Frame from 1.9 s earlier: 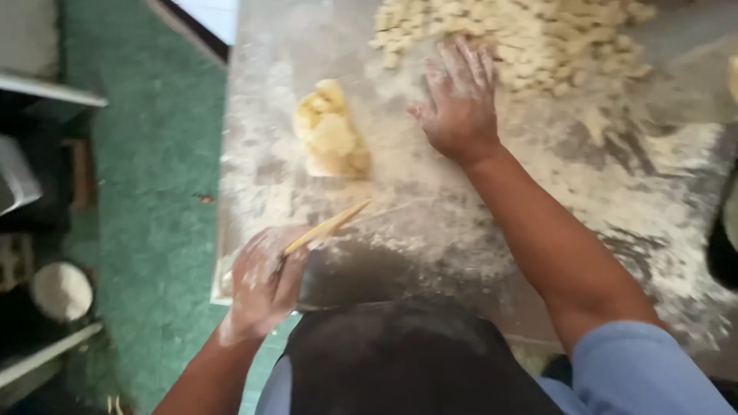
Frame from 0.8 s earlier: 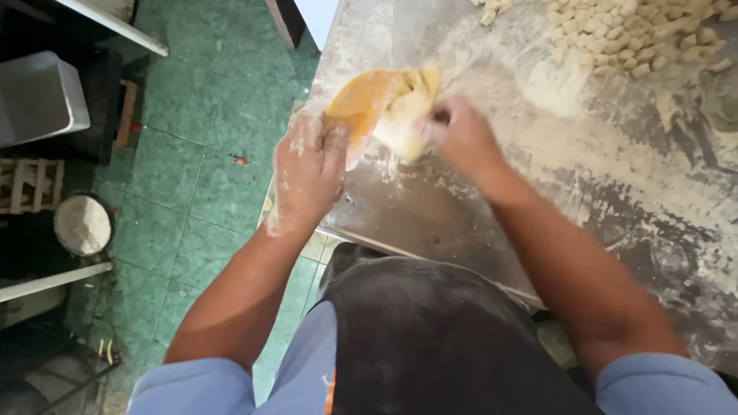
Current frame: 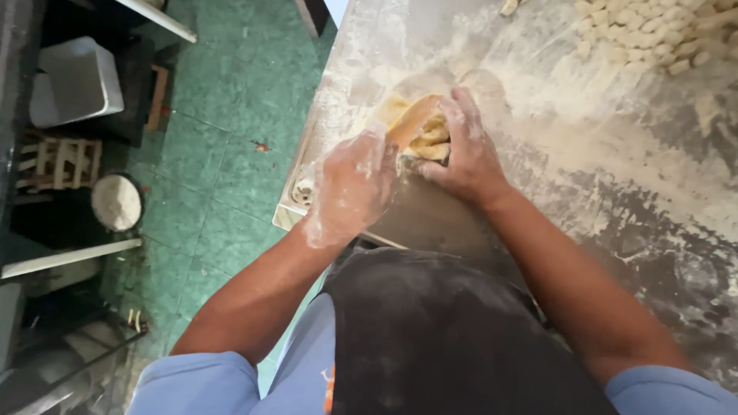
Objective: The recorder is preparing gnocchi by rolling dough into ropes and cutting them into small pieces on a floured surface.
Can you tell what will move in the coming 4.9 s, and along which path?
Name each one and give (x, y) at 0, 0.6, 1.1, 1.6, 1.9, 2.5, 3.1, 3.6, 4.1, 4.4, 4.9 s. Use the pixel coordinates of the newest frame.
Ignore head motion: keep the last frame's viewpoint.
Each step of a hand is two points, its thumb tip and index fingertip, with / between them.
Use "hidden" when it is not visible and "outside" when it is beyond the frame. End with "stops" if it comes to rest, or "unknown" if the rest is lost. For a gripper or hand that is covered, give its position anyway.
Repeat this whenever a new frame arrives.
orange plastic dough scraper: (409, 122) (446, 107) (440, 87) (410, 103) (434, 102) (462, 96) (376, 131) (403, 112) (420, 87) (440, 78) (451, 76)
yellow dough portion (lump to rope): (427, 133) (437, 131) (432, 126) (426, 120) (421, 103) (466, 113) (414, 123) (426, 129) (433, 112) (440, 111) (449, 127)
ridged wedge of yellow dough: hidden hidden (486, 113) (524, 84) stops
left hand: (391, 147)/(383, 141) (419, 142)/(420, 130) (418, 108)/(406, 98) (390, 131)/(378, 127) (417, 125)/(415, 137) (449, 132)/(442, 126) (362, 142)/(353, 135) (387, 135)/(377, 119) (403, 113)/(393, 99) (420, 95)/(415, 96) (440, 89)/(434, 98)
right hand: (419, 164)/(445, 105) (429, 149)/(446, 114) (483, 139)/(486, 103) (420, 142)/(435, 100) (426, 139)/(435, 109) (451, 159)/(457, 127) (410, 143)/(421, 93) (426, 156)/(449, 103) (413, 149)/(442, 97) (426, 136)/(437, 100) (419, 140)/(436, 110)

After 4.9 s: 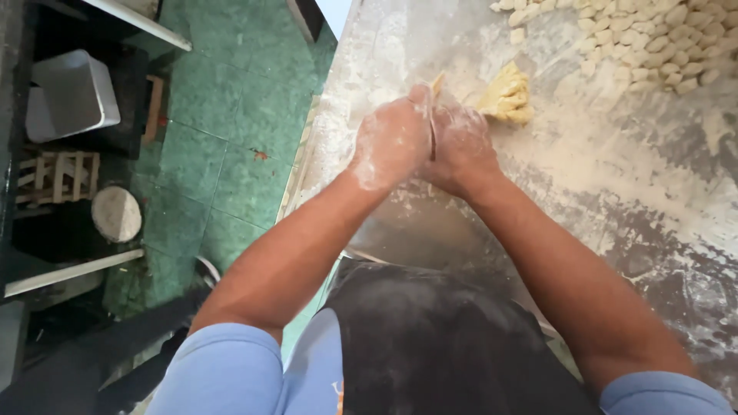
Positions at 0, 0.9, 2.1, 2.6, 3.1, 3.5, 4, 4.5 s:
orange plastic dough scraper: (435, 92) (397, 37) stops
yellow dough portion (lump to rope): (435, 145) (454, 174) (530, 292) (517, 268) hidden hidden hidden hidden
small chunk of yellow dough: hidden (421, 161) (455, 30) stops
left hand: (425, 105)/(421, 113) (391, 171)/(423, 138) (470, 140)/(448, 125) (510, 286)/(527, 245) (496, 281)/(517, 252) (506, 295)/(514, 273) (497, 308)/(518, 269) (503, 297)/(531, 251)
right hand: (408, 154)/(424, 124) (449, 200)/(467, 143) (558, 294)/(552, 272) (541, 261)/(524, 237) (511, 272)/(519, 235) (482, 288)/(493, 247) (450, 305)/(462, 248) (458, 285)/(475, 232)

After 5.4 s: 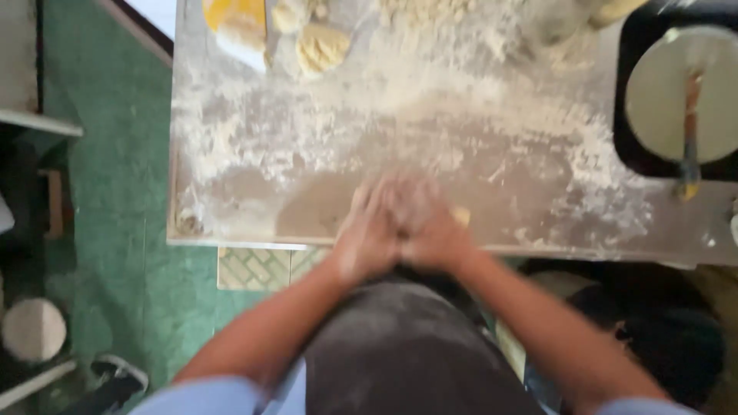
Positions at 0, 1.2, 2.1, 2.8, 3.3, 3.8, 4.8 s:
yellow dough portion (lump to rope): (459, 217) (407, 141) (394, 173) (385, 173) (358, 169) (388, 188) (397, 188)
left hand: (409, 238)/(419, 188) (416, 137)/(392, 80) (392, 172)/(376, 126) (369, 163)/(354, 114) (361, 187)/(342, 140) (357, 221)/(356, 178) (325, 181)/(306, 172)
right hand: (390, 244)/(386, 191) (405, 144)/(423, 97) (383, 189)/(392, 141) (393, 205)/(385, 153) (353, 198)/(356, 144) (393, 203)/(407, 153) (473, 201)/(469, 183)

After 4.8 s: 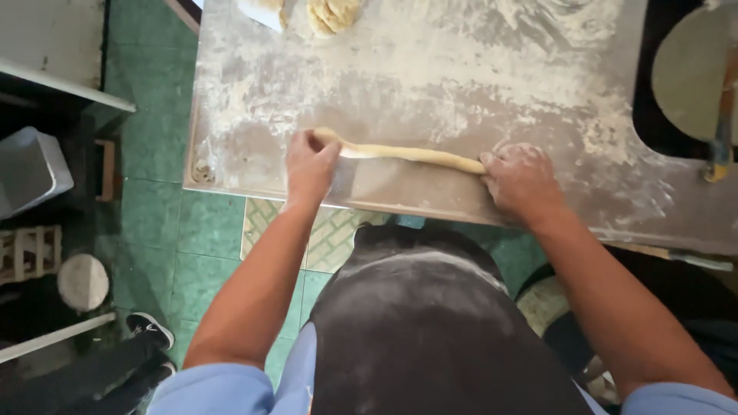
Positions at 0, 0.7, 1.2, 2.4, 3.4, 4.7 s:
yellow dough portion (lump to rope): (406, 153) (417, 137) (418, 146) (435, 141) (452, 165) (408, 156)
left hand: (335, 143)/(319, 134) (416, 111)/(382, 53) (399, 136)/(384, 90) (371, 139)/(354, 78) (342, 186)/(335, 142) (429, 185)/(420, 132)
right hand: (481, 170)/(479, 152) (406, 145)/(434, 84) (417, 165)/(425, 110) (343, 169)/(362, 100) (382, 210)/(396, 150) (450, 186)/(459, 136)

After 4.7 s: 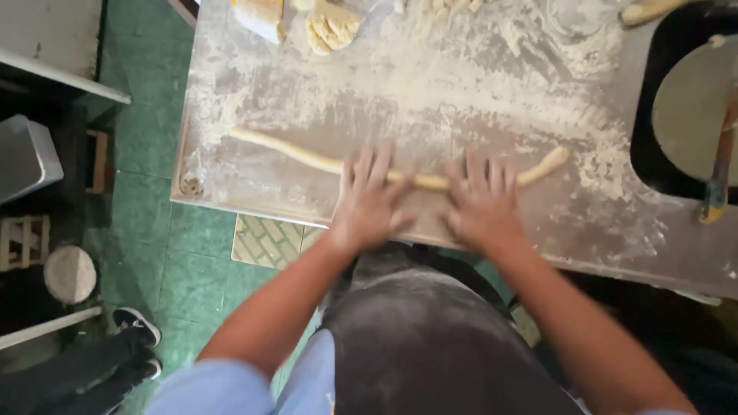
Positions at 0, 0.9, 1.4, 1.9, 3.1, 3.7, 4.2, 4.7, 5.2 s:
yellow dough portion (lump to rope): (400, 178) (367, 151) (365, 156) (378, 145) (415, 145) (409, 152) (407, 160) (454, 178) (449, 179)
left hand: (420, 208)/(414, 155) (305, 139)/(312, 104) (462, 180)/(453, 116) (470, 192)/(478, 145) (537, 214)/(545, 160) (523, 246)/(539, 207) (546, 220)/(547, 162) (450, 161)/(435, 108) (448, 183)/(448, 141)
right hand: (441, 210)/(452, 160) (449, 193)/(456, 177) (445, 204)/(474, 148) (462, 203)/(492, 145) (505, 205)/(554, 148) (508, 270)/(545, 208) (513, 249)/(546, 191) (466, 240)/(478, 183) (470, 245)/(498, 183)

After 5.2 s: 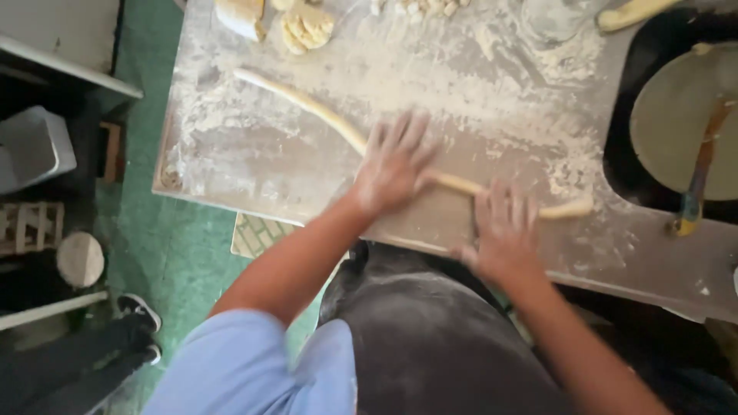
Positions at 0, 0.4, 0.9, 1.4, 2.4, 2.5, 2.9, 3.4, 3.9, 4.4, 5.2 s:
yellow dough portion (lump to rope): (436, 178) (451, 167) (406, 130) (474, 135) (442, 121) (434, 114) (462, 140) (462, 140) (452, 139) (455, 128) (442, 92)
ridged wedge of yellow dough: (307, 28) (307, 28) (307, 28) (328, 72) (372, 166) (376, 173) (390, 199) (391, 196) stops
left hand: (435, 181)/(437, 138) (449, 161)/(450, 108) (382, 143)/(374, 95) (372, 33)/outside (375, 181)/(370, 153) (377, 194)/(379, 164) (394, 211)/(385, 186) (447, 192)/(444, 132) (338, 95)/(341, 80) (305, 51)/(313, 15) (287, 57)/(291, 43)
right hand: (454, 245)/(486, 184) (473, 243)/(511, 190) (486, 218)/(528, 176) (489, 220)/(530, 189) (525, 196)/(553, 178) (543, 196)/(569, 177) (477, 225)/(495, 198) (437, 185)/(455, 148) (459, 149)/(466, 128) (459, 134)/(466, 127) (597, 146)/(600, 137)

